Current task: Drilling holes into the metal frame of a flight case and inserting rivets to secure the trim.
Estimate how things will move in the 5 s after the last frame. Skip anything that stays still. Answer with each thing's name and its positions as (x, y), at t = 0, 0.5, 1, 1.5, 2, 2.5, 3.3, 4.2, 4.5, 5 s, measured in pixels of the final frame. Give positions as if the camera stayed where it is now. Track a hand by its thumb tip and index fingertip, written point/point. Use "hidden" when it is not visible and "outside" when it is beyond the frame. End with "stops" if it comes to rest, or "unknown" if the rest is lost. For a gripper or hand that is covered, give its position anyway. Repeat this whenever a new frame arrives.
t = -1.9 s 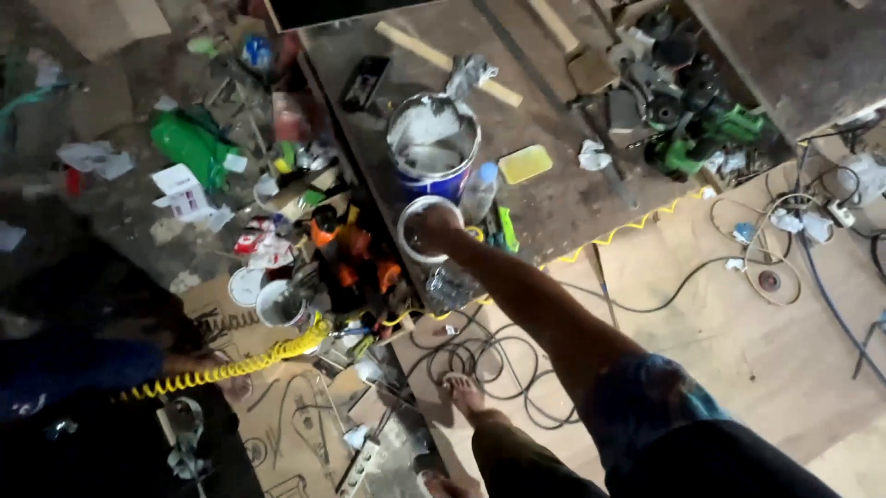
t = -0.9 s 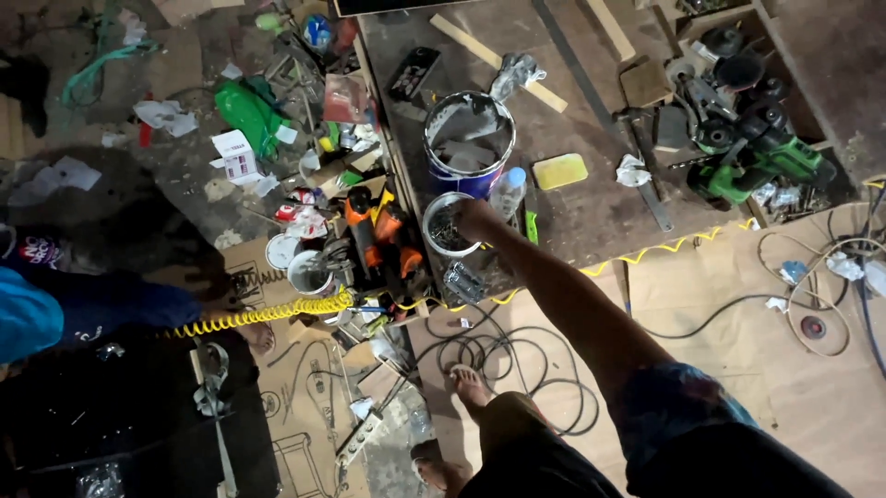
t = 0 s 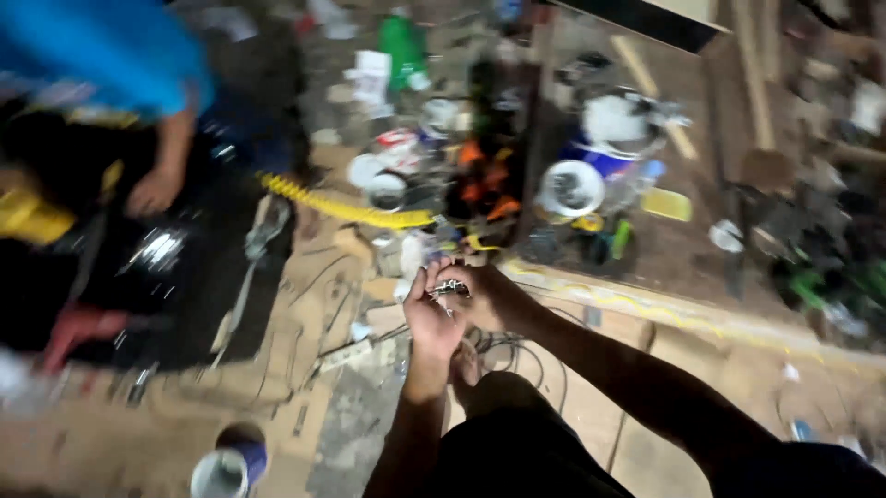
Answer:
handful of silver rivets: (447, 290) outside outside outside outside outside outside outside outside outside
left hand: (423, 270)/(435, 261) outside outside outside outside outside outside outside outside outside
right hand: (439, 298)/(433, 281) outside outside outside outside outside outside outside outside outside

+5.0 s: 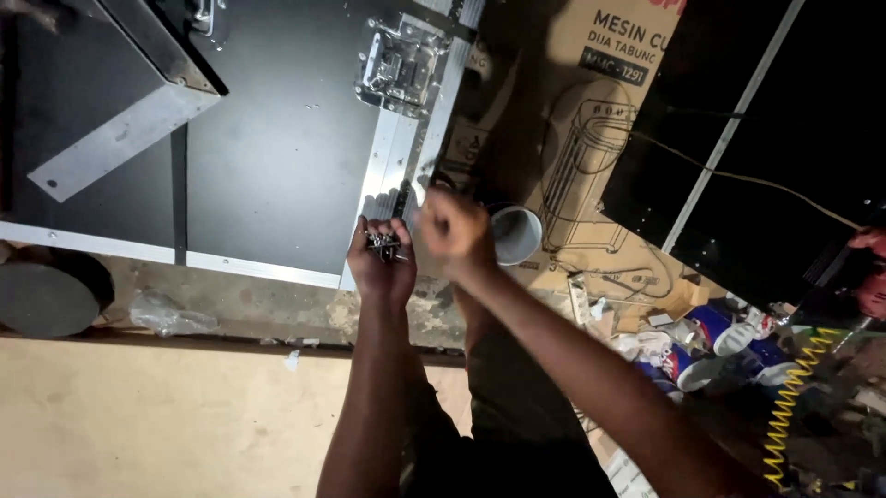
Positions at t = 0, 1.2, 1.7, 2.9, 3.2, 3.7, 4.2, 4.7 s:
handful of silver rivets: (383, 245) (368, 260) (363, 276) (206, 384) (117, 403) outside hidden hidden
left hand: (359, 215)/(374, 237) (390, 216)/(402, 234) (377, 236)/(384, 252) (73, 488)/outside outside outside outside outside
right hand: (412, 216)/(416, 211) (467, 221)/(463, 214) (437, 172)/(431, 166) outside outside outside (185, 316)/(200, 309) (199, 423)/(203, 418)

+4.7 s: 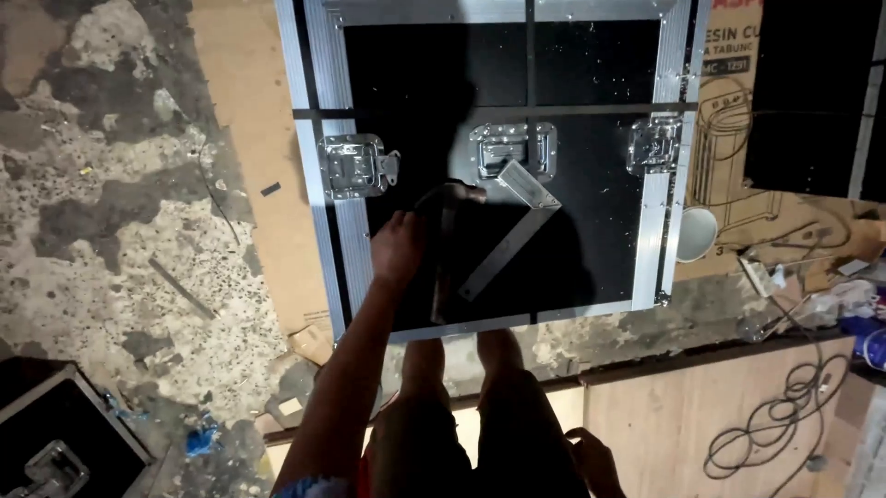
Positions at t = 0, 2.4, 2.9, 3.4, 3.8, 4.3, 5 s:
red electric drill: hidden outside outside outside outside (480, 279) (332, 158)
right hand: (565, 447)/(564, 443) outside outside outside outside (478, 346)/(473, 253) (300, 198)/(348, 146)

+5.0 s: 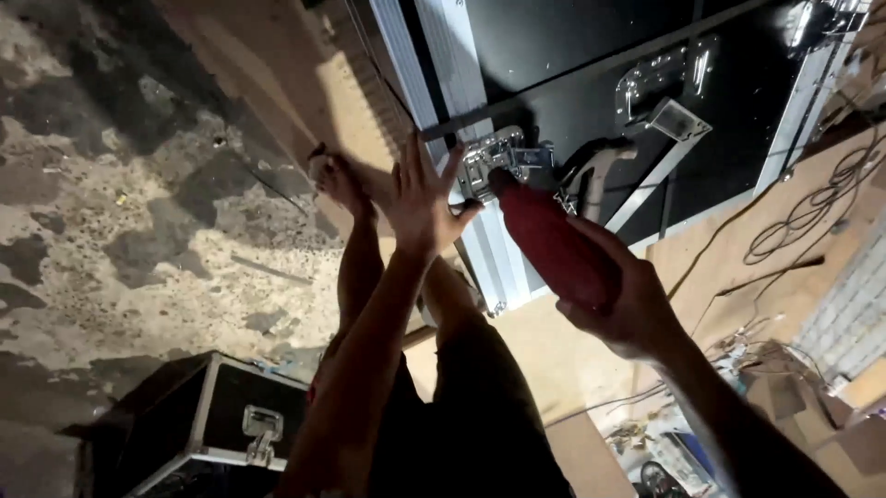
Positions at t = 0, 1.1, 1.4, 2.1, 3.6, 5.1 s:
red electric drill: (556, 246) (546, 233) (543, 232) (546, 232) (548, 296) (539, 288)
left hand: (485, 208)/(463, 141) (485, 200)/(465, 144) (482, 195)/(464, 145) (463, 191)/(454, 143) (471, 197)/(443, 148) (477, 202)/(452, 149)
right hand: (552, 310)/(562, 219) (543, 297)/(546, 192) (538, 298)/(542, 193) (533, 291)/(551, 202) (533, 355)/(560, 270) (518, 355)/(550, 263)

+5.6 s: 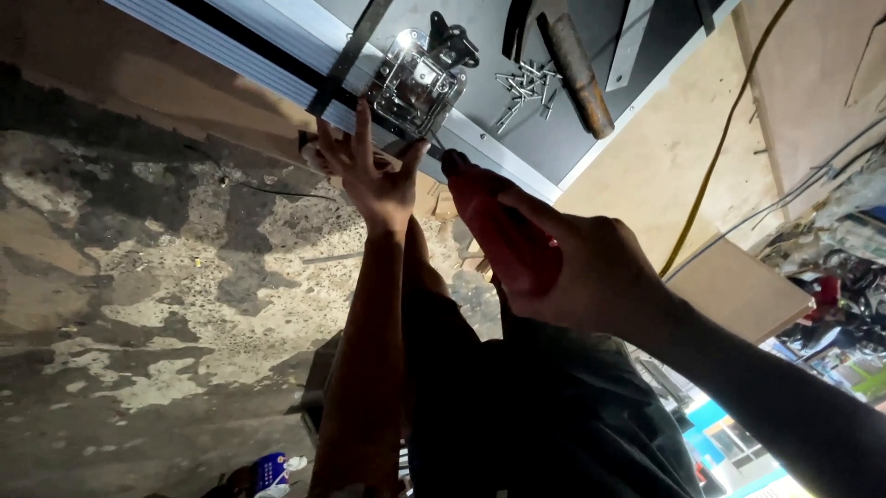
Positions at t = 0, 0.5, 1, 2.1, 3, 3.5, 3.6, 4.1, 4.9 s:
red electric drill: (501, 225) (502, 221) (560, 264) (517, 243) (453, 211) (498, 249) (493, 254) (527, 264) (534, 263)
left hand: (429, 142)/(358, 106) (426, 140)/(357, 108) (423, 146)/(354, 106) (421, 142)/(351, 98) (415, 153)/(350, 107) (423, 144)/(347, 96) (423, 145)/(345, 98) (422, 140)/(323, 67) (420, 135)/(358, 67)
right hand: (503, 299)/(502, 191) (508, 274)/(505, 180) (569, 330)/(577, 230) (515, 321)/(539, 219) (458, 287)/(476, 180) (500, 322)/(516, 228) (494, 330)/(509, 238) (523, 331)/(545, 250) (526, 320)/(549, 246)

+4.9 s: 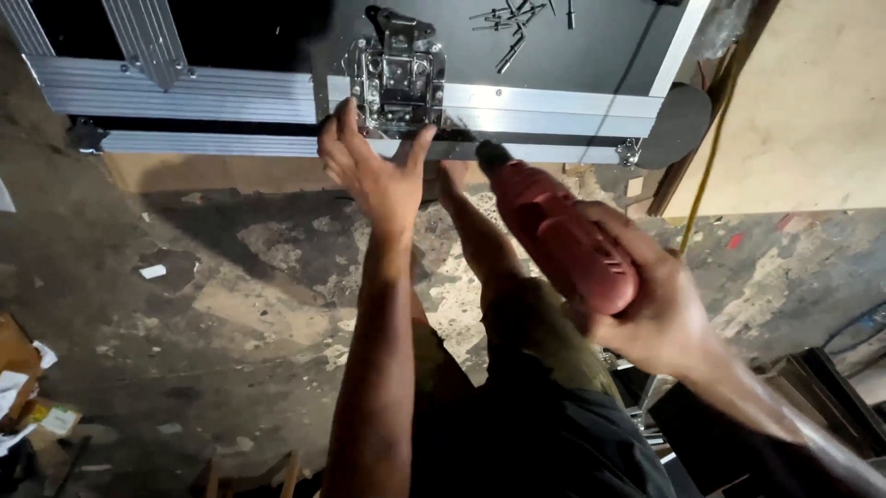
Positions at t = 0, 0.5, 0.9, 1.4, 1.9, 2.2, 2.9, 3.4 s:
red electric drill: (561, 235) (468, 249) (437, 243) (411, 204) (476, 233) (464, 237) (394, 246) (365, 208)
left hand: (432, 131)/(351, 102) (407, 120)/(390, 70) (404, 119)/(395, 83) (406, 128)/(401, 97) (399, 119)/(393, 88) (397, 119)/(392, 86) (399, 122)/(393, 75) (396, 122)/(394, 76)
right hand: (567, 307)/(578, 208) (471, 317)/(490, 225) (438, 313)/(460, 212) (399, 260)/(431, 174) (463, 309)/(502, 208) (461, 307)/(490, 205) (406, 317)/(417, 216) (365, 255)/(379, 165)

